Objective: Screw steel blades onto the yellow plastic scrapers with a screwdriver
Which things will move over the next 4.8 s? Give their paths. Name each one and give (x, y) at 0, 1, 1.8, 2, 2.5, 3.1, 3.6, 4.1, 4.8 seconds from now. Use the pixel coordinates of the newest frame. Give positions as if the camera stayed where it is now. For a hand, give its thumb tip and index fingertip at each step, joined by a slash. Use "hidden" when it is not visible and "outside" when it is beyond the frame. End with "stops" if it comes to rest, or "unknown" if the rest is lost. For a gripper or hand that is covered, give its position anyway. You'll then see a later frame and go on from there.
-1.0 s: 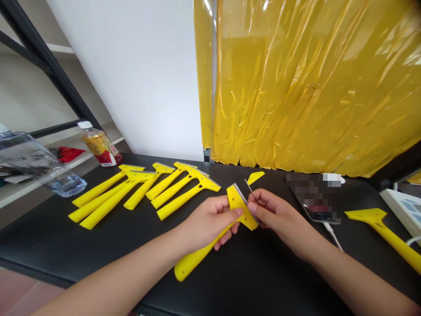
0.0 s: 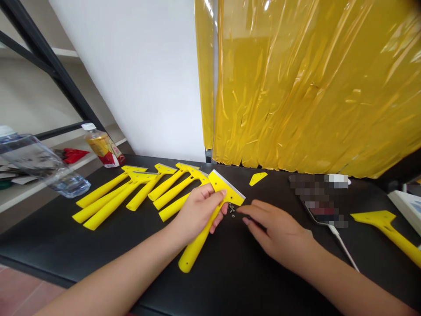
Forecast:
yellow plastic scraper: (205, 230) (215, 250) (209, 221) (208, 222) (226, 239) (217, 242) (207, 222) (205, 222) (207, 226)
steel blade: (230, 184) (240, 194) (246, 195) (246, 196) (251, 187) (241, 192) (222, 174) (220, 175) (222, 183)
yellow blade clamp plate: (226, 189) (236, 199) (241, 199) (243, 202) (249, 196) (239, 200) (220, 182) (219, 181) (220, 188)
small screwdriver: hidden (270, 215) (279, 238) (275, 240) (287, 205) (282, 201) (265, 209) (262, 206) (281, 199)
left hand: (229, 190)/(225, 204) (239, 202)/(243, 216) (230, 210)/(248, 186) (231, 213)/(252, 191) (251, 200)/(240, 179) (245, 204)/(235, 226) (226, 183)/(223, 202) (224, 183)/(222, 201) (226, 189)/(223, 202)
right hand: (250, 219)/(239, 217) (260, 213)/(254, 215) (272, 212)/(265, 221) (263, 215)/(259, 219) (271, 201)/(273, 210) (268, 198)/(259, 201) (255, 210)/(254, 212) (253, 208)/(252, 209) (285, 198)/(282, 198)

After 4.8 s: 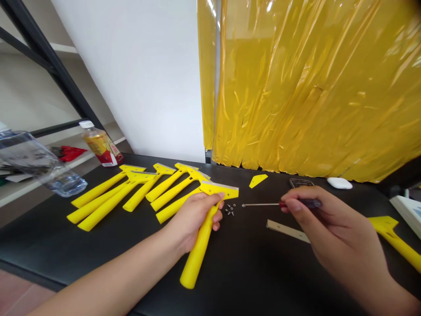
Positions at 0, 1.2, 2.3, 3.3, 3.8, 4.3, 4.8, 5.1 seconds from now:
yellow plastic scraper: (205, 230) (210, 244) (211, 242) (211, 242) (210, 242) (210, 240) (212, 205) (210, 205)
steel blade: (221, 185) (233, 197) (232, 195) (233, 196) (231, 195) (231, 194) (223, 183) (223, 182)
yellow blade clamp plate: (219, 190) (230, 204) (229, 201) (230, 203) (229, 201) (229, 200) (222, 190) (221, 189)
small screwdriver: (283, 204) (278, 211) (278, 214) (277, 215) (277, 218) (277, 218) (271, 219) (270, 216)
small silver screw: (243, 205) (239, 208) (239, 206) (240, 207) (238, 205) (239, 206) (234, 195) (233, 194)
left hand: (226, 192)/(222, 205) (235, 207)/(232, 215) (236, 205)/(230, 219) (235, 206)/(230, 217) (234, 205)/(229, 217) (236, 204)/(230, 220) (228, 194)/(217, 223) (228, 194)/(216, 222)
right hand: (286, 203)/(283, 202) (281, 213)/(279, 212) (282, 220)/(278, 215) (281, 222)/(277, 218) (282, 227)/(277, 221) (281, 221)/(278, 219) (275, 229)/(279, 229) (275, 226)/(279, 231)

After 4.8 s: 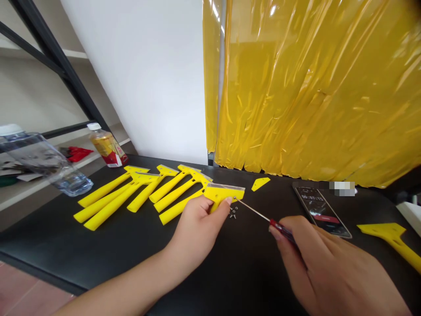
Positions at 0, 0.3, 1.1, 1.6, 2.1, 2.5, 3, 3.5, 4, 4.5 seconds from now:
yellow plastic scraper: (214, 207) (213, 207) (212, 205) (212, 205) (211, 204) (211, 205) (205, 193) (204, 222) (234, 251) (228, 248)
steel blade: (226, 186) (226, 185) (225, 184) (224, 184) (223, 183) (224, 184) (219, 176) (231, 179) (271, 231) (268, 230)
yellow blade clamp plate: (224, 193) (224, 192) (223, 190) (222, 190) (221, 188) (222, 190) (217, 183) (229, 187) (265, 237) (262, 234)
small screwdriver: (274, 223) (273, 220) (268, 218) (268, 217) (266, 215) (263, 219) (254, 218) (244, 220) (275, 212) (282, 212)
small silver screw: (237, 198) (235, 197) (233, 194) (232, 194) (231, 192) (231, 193) (234, 193) (238, 193) (272, 251) (267, 249)
left hand: (231, 198)/(219, 226) (230, 197)/(218, 224) (229, 195)/(215, 221) (229, 195)/(216, 219) (228, 194)/(217, 218) (227, 195)/(212, 218) (219, 187)/(216, 203) (220, 184)/(224, 192) (260, 234)/(250, 237) (255, 230)/(246, 218)
right hand: (277, 233)/(282, 234) (277, 231)/(281, 235) (271, 227)/(275, 230) (270, 225)/(272, 218) (265, 223)/(270, 216) (262, 224)/(267, 236) (254, 220)/(255, 225) (246, 217)/(242, 222) (254, 218)/(255, 226) (263, 214)/(252, 225)

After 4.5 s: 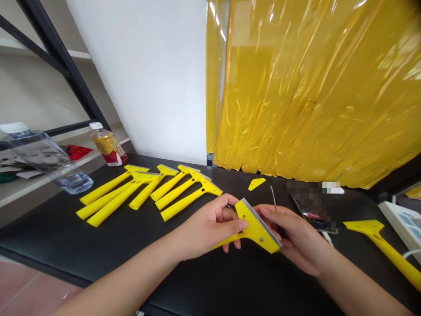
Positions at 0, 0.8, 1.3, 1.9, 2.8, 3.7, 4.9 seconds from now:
yellow plastic scraper: (227, 240) (205, 213) (204, 209) (206, 208) (205, 211) (216, 233) (215, 232)
steel blade: (262, 223) (229, 181) (226, 175) (230, 179) (227, 183) (246, 208) (247, 208)
yellow blade clamp plate: (257, 227) (227, 187) (224, 182) (227, 185) (226, 188) (243, 212) (244, 213)
small screwdriver: (276, 207) (270, 195) (264, 202) (256, 207) (263, 207) stops
small silver screw: (262, 240) (233, 192) (231, 187) (234, 191) (231, 194) (248, 220) (248, 220)
left hand: (251, 222)/(243, 213) (223, 186)/(215, 190) (219, 182)/(216, 185) (219, 182)/(222, 187) (221, 185)/(219, 191) (235, 205)/(237, 211) (235, 204)/(236, 212)
right hand: (258, 209)/(249, 220) (264, 207)/(258, 201) (261, 202)/(261, 203) (254, 206)/(254, 208) (262, 206)/(262, 207) (266, 208)/(264, 204) (266, 212)/(263, 208)

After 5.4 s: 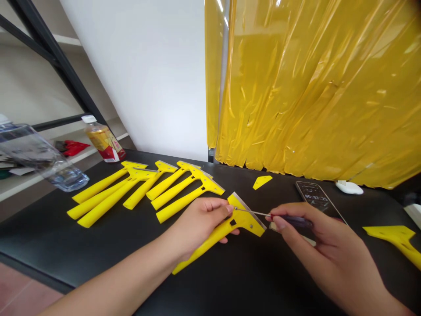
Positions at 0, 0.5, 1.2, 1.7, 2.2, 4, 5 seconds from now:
yellow plastic scraper: (216, 235) (226, 216) (224, 210) (224, 207) (224, 208) (144, 192) (144, 192)
yellow plastic scraper: (406, 249) (406, 249) (406, 249) (406, 249) (406, 249) (398, 260) (219, 242)
steel blade: (251, 211) (242, 196) (238, 191) (237, 188) (238, 189) (173, 168) (173, 168)
steel blade: (289, 233) (289, 233) (289, 233) (289, 233) (289, 233) (289, 233) (285, 224)
yellow blade clamp plate: (247, 216) (238, 202) (234, 196) (234, 193) (234, 194) (170, 172) (170, 172)
small screwdriver: (272, 216) (264, 226) (262, 218) (261, 216) (259, 219) (415, 213) (295, 206)
small silver screw: (251, 226) (243, 210) hidden hidden hidden hidden hidden
small silver screw: (236, 208) (232, 199) (229, 194) (228, 192) (229, 193) hidden hidden
left hand: (239, 208)/(237, 219) (233, 200)/(232, 216) (229, 195)/(228, 209) (230, 194)/(228, 207) (229, 195)/(227, 209) (220, 195)/(220, 182) (249, 211)/(245, 223)
right hand: (279, 221)/(275, 216) (268, 235)/(270, 241) (266, 226)/(267, 228) (263, 226)/(267, 226) (262, 226)/(264, 229) (379, 233)/(348, 230) (277, 218)/(290, 229)

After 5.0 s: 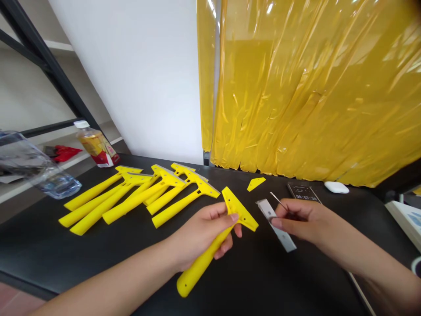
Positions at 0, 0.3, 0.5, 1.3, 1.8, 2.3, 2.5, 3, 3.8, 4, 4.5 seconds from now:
yellow plastic scraper: (214, 245) (219, 270) (217, 274) (205, 261) (196, 257) (197, 264) (196, 262) (200, 263) (201, 234) (203, 226) (194, 241)
steel blade: (276, 225) (261, 230) (258, 239) (240, 220) (234, 215) (238, 225) (235, 222) (234, 202) (244, 203) (247, 203) (223, 188)
yellow blade clamp plate: (255, 183) (255, 183) (255, 183) (255, 183) (274, 201) (232, 209) (236, 212) (233, 215) (238, 216) (242, 213) (221, 196)
small screwdriver: (285, 207) (268, 214) (264, 221) hidden hidden hidden hidden (245, 199) (250, 199) (256, 199) (249, 194)
left hand: (242, 214)/(238, 226) (255, 229)/(258, 245) (259, 233)/(258, 250) (238, 211)/(237, 235) (231, 208)/(231, 227) (233, 208)/(237, 228) (231, 207)/(234, 227) (239, 217)/(231, 235) (230, 221)/(240, 206) (229, 226)/(241, 197) (225, 199)/(222, 213)
right hand: (269, 219)/(281, 229) (254, 226)/(265, 232) (253, 232)/(265, 235) (258, 183)/(253, 179) (263, 192)/(269, 201) (239, 209)/(243, 208) (240, 212)/(241, 212) (237, 212)/(242, 215) (243, 212)/(245, 228) (245, 215)/(248, 227) (244, 201)/(240, 217)

